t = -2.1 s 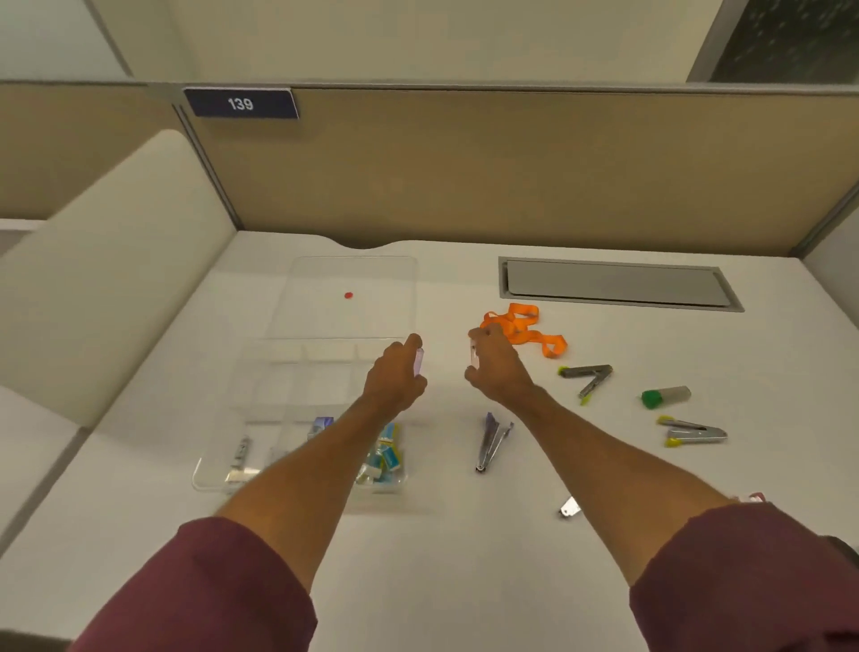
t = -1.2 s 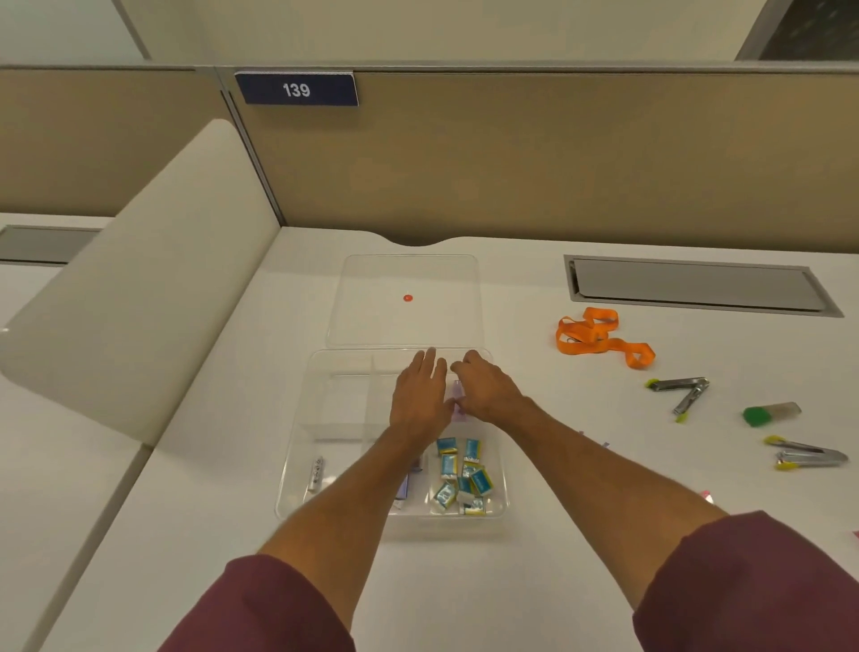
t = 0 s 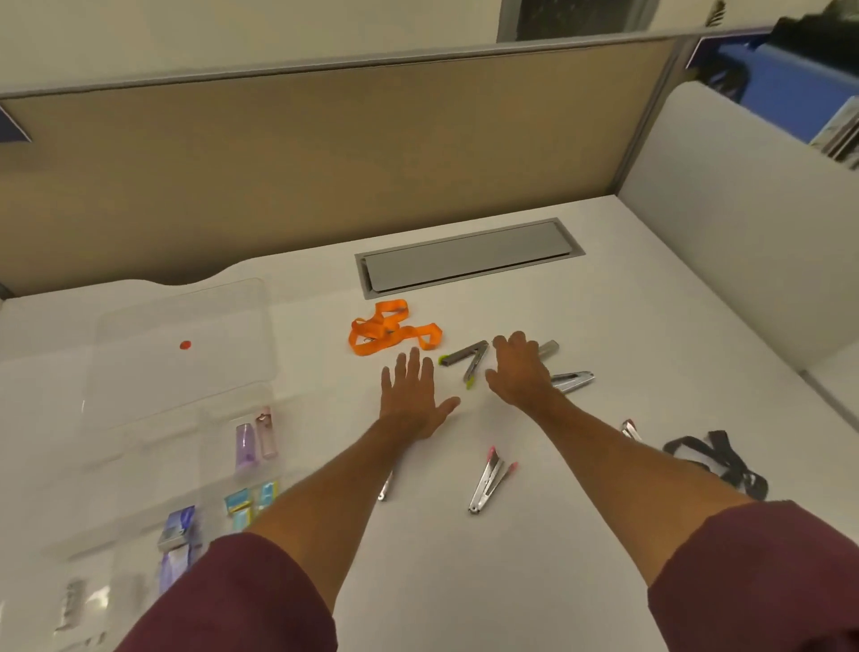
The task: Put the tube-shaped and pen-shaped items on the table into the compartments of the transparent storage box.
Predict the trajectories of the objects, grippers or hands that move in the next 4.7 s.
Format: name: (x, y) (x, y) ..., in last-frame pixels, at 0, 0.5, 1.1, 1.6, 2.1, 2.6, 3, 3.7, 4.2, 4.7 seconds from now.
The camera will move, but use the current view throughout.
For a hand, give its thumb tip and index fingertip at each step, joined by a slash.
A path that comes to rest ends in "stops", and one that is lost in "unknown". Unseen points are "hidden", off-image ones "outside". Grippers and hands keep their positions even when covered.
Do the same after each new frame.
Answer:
tube with green cap: (546, 350) (528, 360) (440, 345) (266, 396) (239, 442) (231, 447) (225, 451) stops
pink-tipped metal stapler: (490, 481) (490, 481) (490, 481) (490, 481) (490, 481) (490, 481) (490, 481) (488, 508) (374, 441) (220, 437)
left hand: (457, 394)/(425, 354) (472, 403)/(430, 363) (410, 379)/(370, 341) (250, 443)/(198, 406) (235, 475)/(186, 431) (289, 443)/(259, 401) (396, 463)/(377, 424) (394, 476)/(402, 429) (298, 455)/(297, 408) (157, 477)/(157, 428)
right hand: (491, 368)/(500, 343) (531, 361)/(532, 345) (435, 356)/(439, 328) (256, 415)/(251, 384) (231, 472)/(205, 420) (301, 438)/(301, 401) (426, 455)/(435, 420) (483, 480)/(491, 449) (364, 438)/(372, 409) (218, 436)/(219, 409)

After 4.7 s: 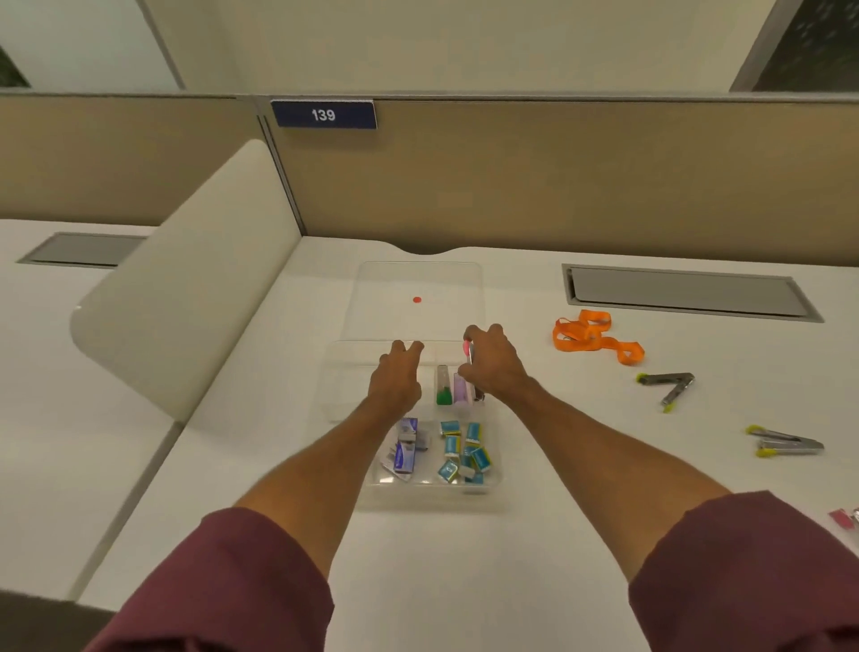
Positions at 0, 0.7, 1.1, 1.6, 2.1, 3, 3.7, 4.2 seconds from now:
pink-tipped metal stapler: (471, 370) (425, 360) (399, 380) (411, 381) (422, 383) stops
dark pink-tipped metal stapler: (846, 518) (846, 518) (846, 518) (846, 518) (846, 518) (849, 503) (797, 455) (635, 390)
silver stapler with yellow tips: (785, 442) (785, 442) (785, 442) (785, 442) (785, 442) (785, 442) (747, 422) (598, 349)
left hand: (411, 385)/(419, 350) (412, 379)/(409, 360) (408, 382)/(391, 349) (461, 371)/(449, 339) (634, 422)/(624, 381) (807, 475)/(814, 432) (730, 428)/(760, 411) (581, 370)/(602, 339)
right hand: (466, 370)/(470, 350) (419, 366)/(423, 338) (400, 379)/(406, 348) (466, 373)/(472, 357) (672, 437)/(680, 412) outside/(849, 493) (809, 445)/(791, 424) (634, 382)/(624, 367)

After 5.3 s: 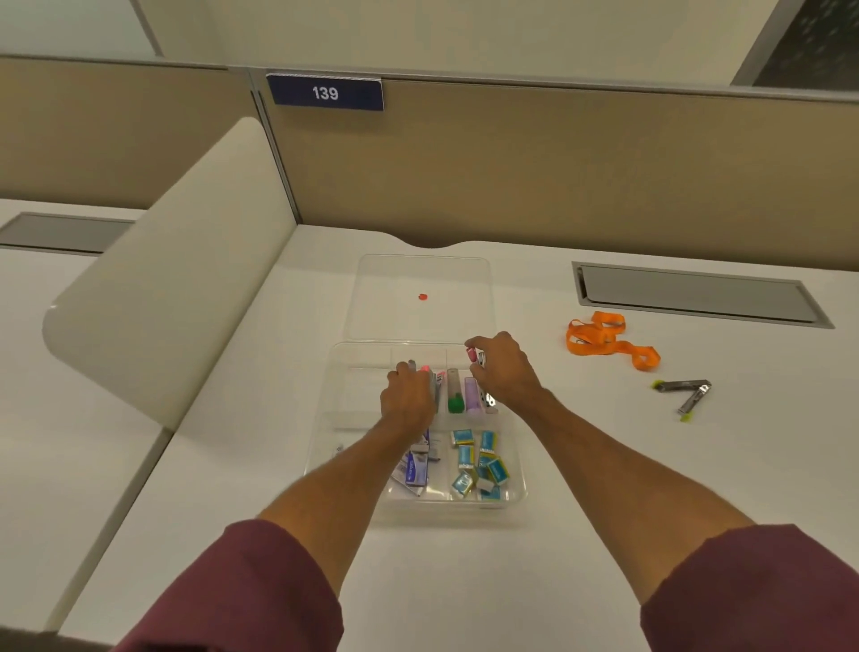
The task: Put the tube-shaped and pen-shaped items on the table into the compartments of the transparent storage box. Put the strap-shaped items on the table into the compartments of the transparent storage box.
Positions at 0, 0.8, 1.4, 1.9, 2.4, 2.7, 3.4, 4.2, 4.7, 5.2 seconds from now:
dark pink-tipped metal stapler: (481, 374) (426, 383) stops
dark grey stapler with yellow tips: (686, 393) (686, 393) (686, 393) (686, 393) (688, 385) (643, 367) (530, 322) (409, 372) (412, 378) (416, 383)
left hand: (431, 389)/(423, 376) (425, 399)/(395, 354) (525, 382)/(501, 339) (621, 414)/(591, 368) (626, 430)/(593, 381) (620, 424)/(590, 378) (492, 372)/(464, 331) (411, 422)/(379, 366) (459, 400)/(436, 341) (613, 419)/(593, 366)
right hand: (475, 359)/(471, 344) (420, 362)/(420, 342) (545, 376)/(549, 355) (656, 385)/(667, 368) (663, 384)/(672, 383) (661, 406)/(678, 389) (509, 359)/(519, 333) (391, 397)/(394, 373) (458, 380)/(464, 363) (643, 423)/(663, 404)

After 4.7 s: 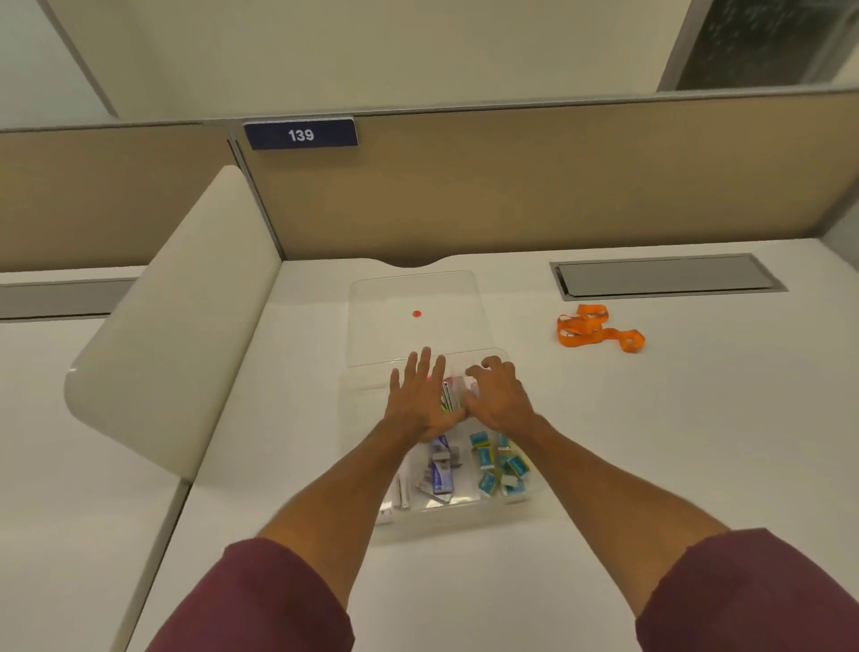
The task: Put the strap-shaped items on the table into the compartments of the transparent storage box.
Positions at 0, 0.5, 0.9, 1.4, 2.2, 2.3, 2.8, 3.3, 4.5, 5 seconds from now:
orange lanyard: (596, 329) (596, 329) (596, 329) (596, 329) (598, 324) (593, 324) (623, 342) (544, 334) (390, 404) (382, 402)
black lanyard: outside outside outside outside (700, 357) (690, 353) (664, 329) (573, 314) (407, 348) (361, 401)
left hand: (472, 403)/(440, 352) (615, 398)/(587, 353) (735, 420)/(708, 373) (760, 419)/(730, 373) (632, 356)/(606, 320) (622, 351)/(601, 327) (602, 337)/(604, 339) (540, 324)/(533, 321) (380, 406)/(381, 385) (322, 390)/(327, 366)
right hand: (468, 385)/(470, 368) (641, 398)/(655, 378) (820, 454)/(857, 444) outside (745, 369)/(727, 360) (730, 362)/(717, 358) (700, 334)/(688, 334) (597, 328)/(591, 325) (410, 374)/(404, 358) (352, 410)/(355, 397)

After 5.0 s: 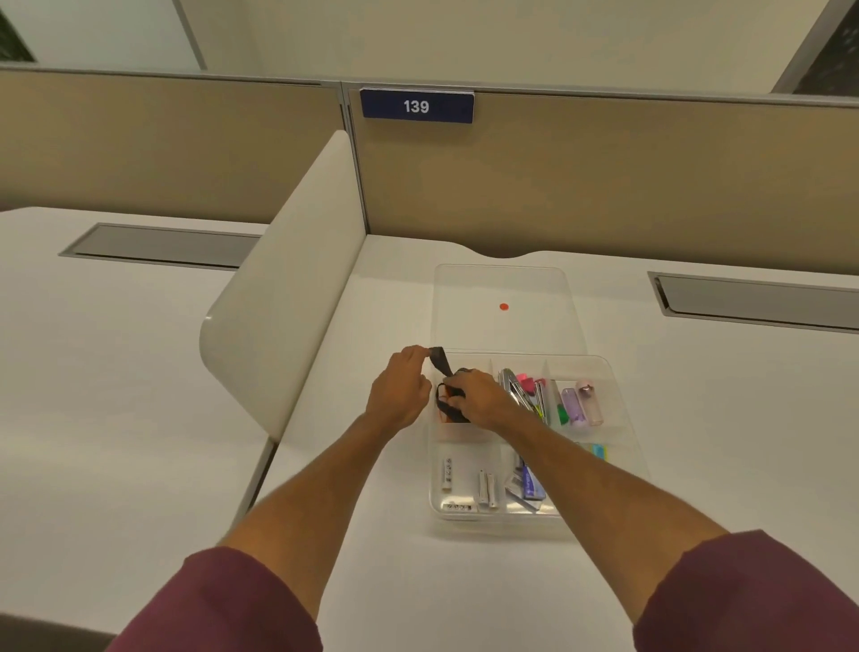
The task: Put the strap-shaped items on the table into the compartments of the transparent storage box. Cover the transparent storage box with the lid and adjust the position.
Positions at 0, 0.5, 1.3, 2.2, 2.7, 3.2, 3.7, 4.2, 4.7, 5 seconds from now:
clear lid with red dot: (503, 308) (503, 308) (503, 308) (504, 306) (502, 306) (507, 296) (521, 362) (529, 417) stops
left hand: (422, 374)/(427, 350) (452, 395)/(453, 374) (465, 347)/(447, 323) (465, 320)/(437, 312) (442, 301)/(428, 308) (428, 306)/(419, 297) (426, 376)/(421, 366) (430, 436)/(421, 421) (431, 444)/(425, 434) (433, 444)/(423, 445)
right hand: (448, 398)/(447, 385) (462, 390)/(461, 391) (524, 368)/(549, 345) (553, 331)/(578, 312) (559, 318)/(579, 317) (584, 315)/(584, 305) (613, 388)/(622, 373) (634, 457)/(630, 442) (638, 463)/(641, 448) (632, 463)/(632, 465)

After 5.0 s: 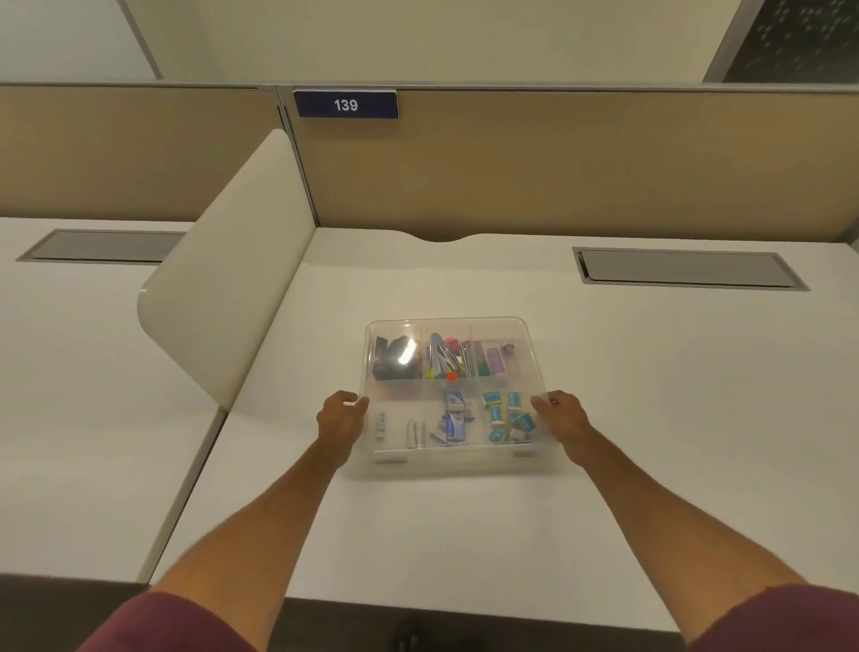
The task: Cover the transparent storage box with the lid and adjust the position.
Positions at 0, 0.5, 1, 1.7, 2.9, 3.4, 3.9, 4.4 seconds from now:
left hand: (364, 397)/(357, 400) (363, 414)/(373, 430) (362, 412)/(368, 423) (365, 318)/(362, 340) (371, 322)/(371, 341) (409, 366)/(370, 342) (401, 389)/(366, 367) (399, 383)/(370, 365)
right hand: (535, 399)/(538, 404) (534, 409)/(529, 413) (534, 401)/(535, 415) (517, 315)/(517, 342) (512, 313)/(516, 340) (505, 356)/(531, 336) (509, 380)/(532, 356) (510, 379)/(531, 351)

